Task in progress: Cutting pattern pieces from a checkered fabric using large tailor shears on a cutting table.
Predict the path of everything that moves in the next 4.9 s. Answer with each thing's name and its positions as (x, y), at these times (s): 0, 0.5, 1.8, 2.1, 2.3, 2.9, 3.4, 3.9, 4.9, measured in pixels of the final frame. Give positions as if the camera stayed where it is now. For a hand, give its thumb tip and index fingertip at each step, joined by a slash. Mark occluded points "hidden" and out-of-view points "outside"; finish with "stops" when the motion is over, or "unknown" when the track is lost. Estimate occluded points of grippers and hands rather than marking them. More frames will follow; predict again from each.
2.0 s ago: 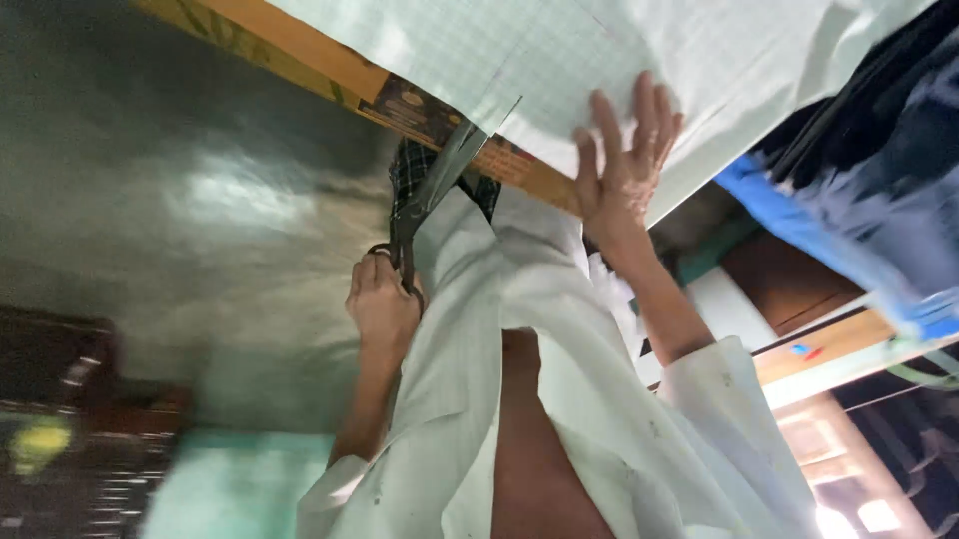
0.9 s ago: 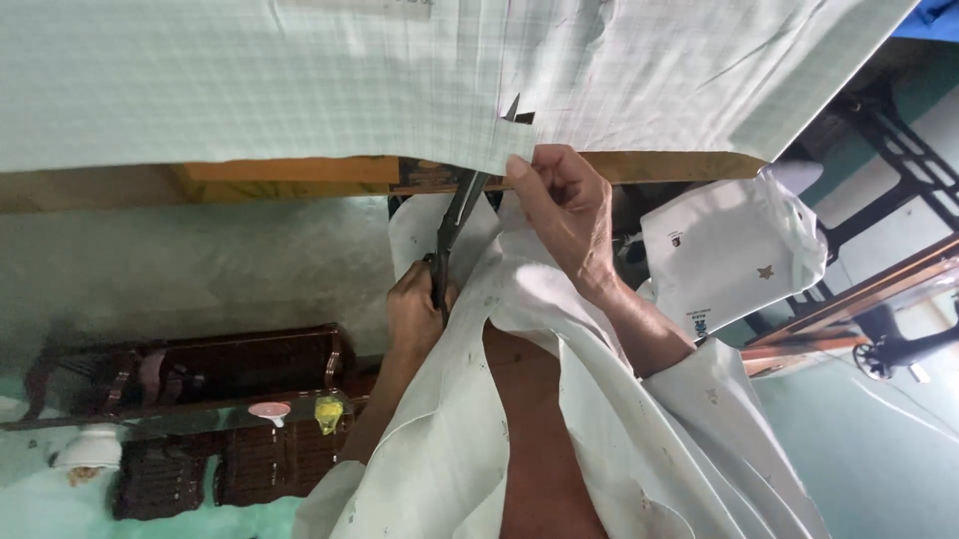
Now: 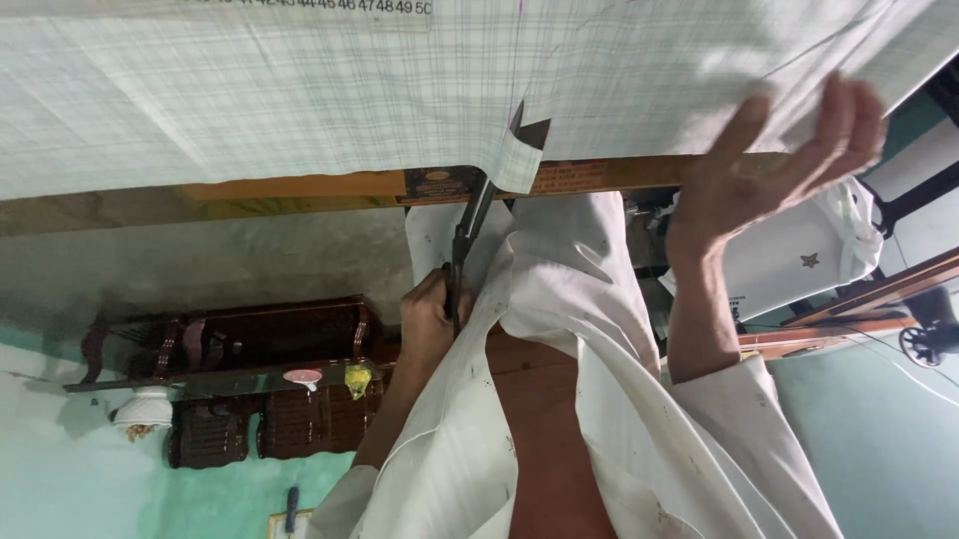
left hand: (454, 289)/(460, 293) (450, 292)/(458, 304) (459, 290)/(470, 300) (457, 295)/(467, 300) (463, 290)/(469, 297) (469, 282)/(456, 297) (466, 289)/(453, 312) (456, 297)/(441, 320) (463, 285)/(447, 308)
right hand: (766, 88)/(836, 76) (827, 92)/(917, 95) (827, 89)/(909, 85) (825, 90)/(904, 85) (823, 88)/(903, 80) (545, 218)/(568, 159) (499, 168)/(502, 171) (503, 165)/(506, 168) (507, 162)/(510, 168)

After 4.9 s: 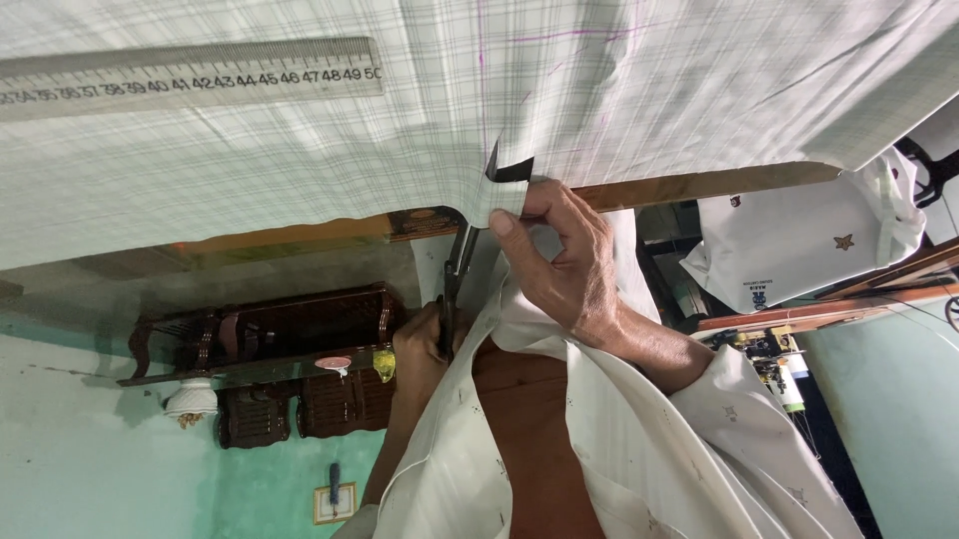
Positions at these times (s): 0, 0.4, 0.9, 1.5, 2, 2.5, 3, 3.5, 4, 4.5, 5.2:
large tailor shears: (457, 260) (455, 260) (454, 260) (453, 259) (454, 254) (446, 252) (445, 250) (442, 248) (441, 244) (440, 243) (430, 241)
pale checkered fabric: (479, 102) (481, 101) (484, 98) (487, 89) (521, 25) stops
left hand: (471, 315)/(456, 338) (464, 312)/(449, 337) (468, 311)/(443, 336) (457, 314)/(444, 341) (443, 325)/(451, 341) (430, 318)/(433, 341) (433, 319)/(445, 337) (437, 306)/(437, 328) (422, 314)/(437, 343) (431, 298)/(434, 328) (421, 295)/(408, 331)
right hand: (501, 213)/(506, 217) (503, 212)/(510, 214) (502, 212)/(512, 214) (525, 217)/(526, 201) (867, 123)/(957, 123) (887, 108)/outside (890, 105)/(952, 108) (885, 111)/(944, 111) (866, 124)/(922, 134) (888, 117)/(931, 116) (877, 122)/(920, 124)

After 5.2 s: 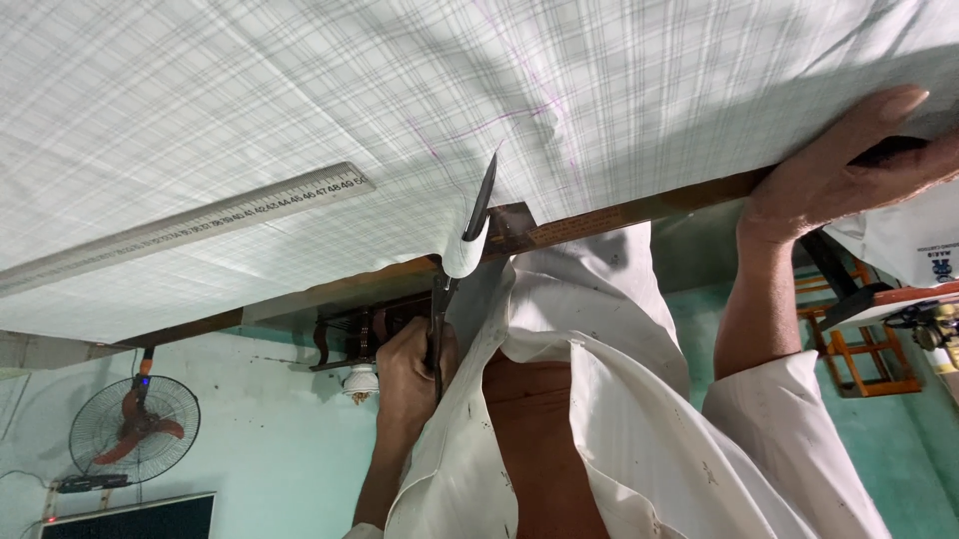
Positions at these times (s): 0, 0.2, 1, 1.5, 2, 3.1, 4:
large tailor shears: (447, 283) (445, 283) (429, 284) (418, 282) (411, 282) (396, 276) (397, 255)
left hand: (443, 329)/(432, 361) (443, 328)/(433, 362) (423, 326)/(406, 365) (408, 327)/(398, 362) (410, 317)/(398, 352) (398, 316)/(381, 347) (386, 304)/(370, 342)
right hand: (914, 103)/outside (916, 101)/(953, 96) (913, 112)/(868, 156) (913, 109)/(862, 112) (884, 125)/(845, 195) (851, 137)/(811, 147) (843, 142)/(813, 149)

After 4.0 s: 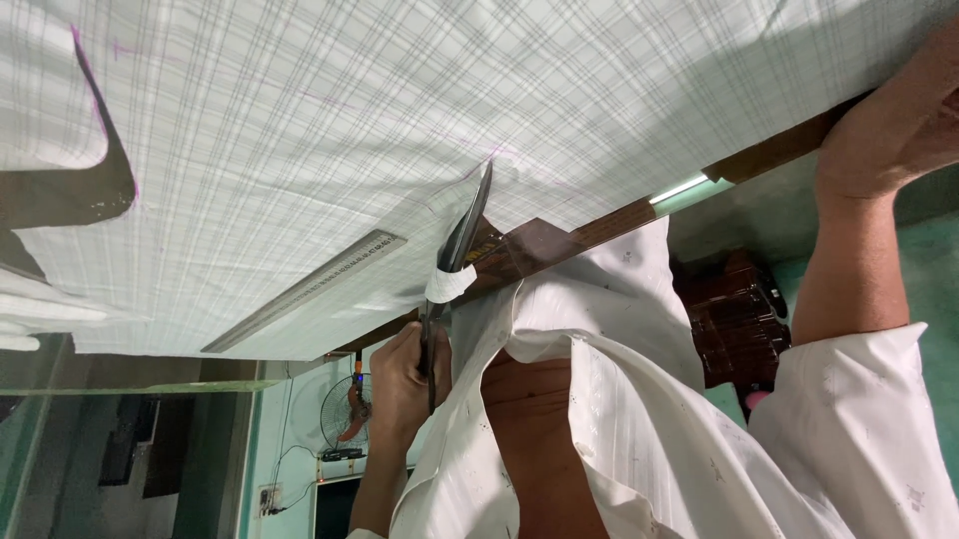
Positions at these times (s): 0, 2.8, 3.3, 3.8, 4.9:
large tailor shears: (441, 287) (417, 277) (420, 335) (380, 388) (462, 371)
pale checkered fabric: (427, 132) (427, 132) (427, 132) (321, 347) (494, 253)
left hand: (438, 331)/(427, 365) (405, 324)/(394, 364) (405, 397)/(395, 428) (414, 420)/(425, 453) (502, 393)/(523, 415)

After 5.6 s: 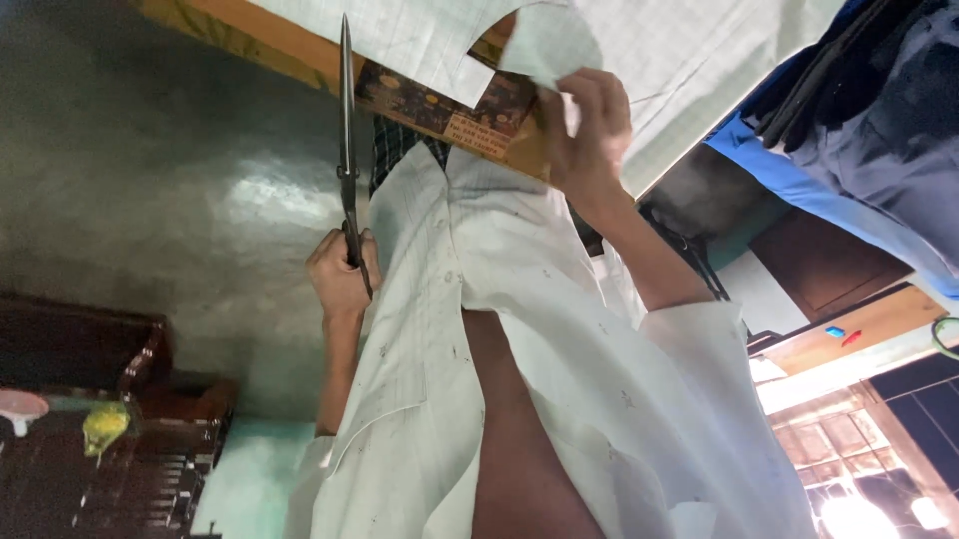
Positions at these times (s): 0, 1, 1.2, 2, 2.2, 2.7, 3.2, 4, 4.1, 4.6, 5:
large tailor shears: (348, 177) (504, 169) (503, 167) (511, 161) (517, 166) (518, 159) (523, 163) (546, 140) stops
pale checkered fabric: (584, 52) (574, 7) stops
left hand: (360, 232)/(356, 267) (516, 229)/(504, 250) (516, 224)/(505, 247) (522, 216)/(510, 237) (526, 220)/(515, 236) (522, 210)/(511, 231) (527, 204)/(513, 215) (550, 178)/(543, 193) (552, 176)/(544, 190) (554, 170)/(547, 181) (552, 168)/(544, 184)
right hand: (546, 86)/(559, 86) outside outside outside outside (682, 44)/outside (738, 15)/outside (754, 4)/outside (754, 3)/outside (752, 8)/outside (750, 6)/outside

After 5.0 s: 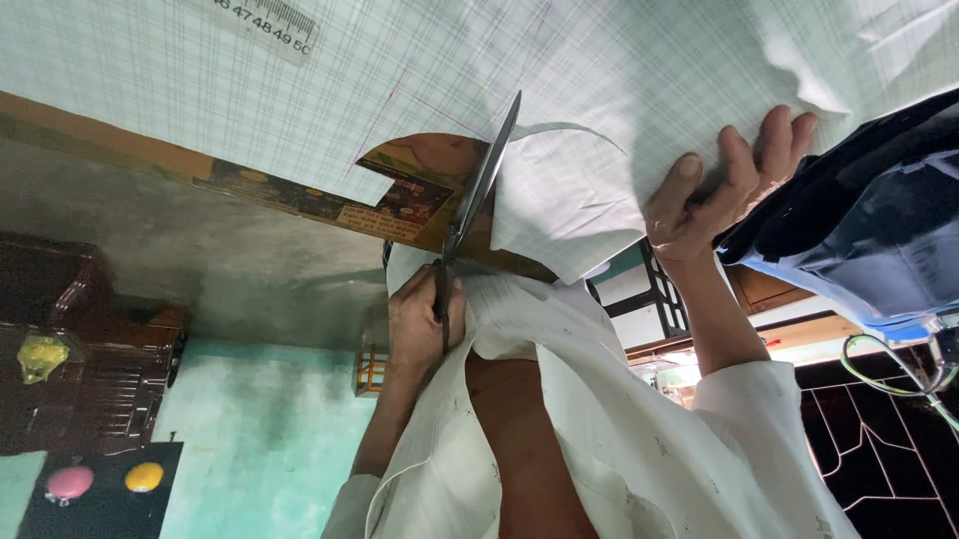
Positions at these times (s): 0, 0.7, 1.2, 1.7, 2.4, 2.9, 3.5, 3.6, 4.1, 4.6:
large tailor shears: (456, 238) (454, 238) (453, 234) (459, 222) (459, 222) (469, 201) (470, 199) (469, 196) (475, 183) (476, 182)
left hand: (455, 284)/(445, 301) (454, 281)/(445, 304) (455, 280)/(446, 306) (460, 268)/(451, 290) (461, 266)/(448, 294) (465, 250)/(457, 278) (463, 246)/(457, 277) (463, 247)/(457, 279) (474, 229)/(463, 267) (468, 228)/(461, 267)

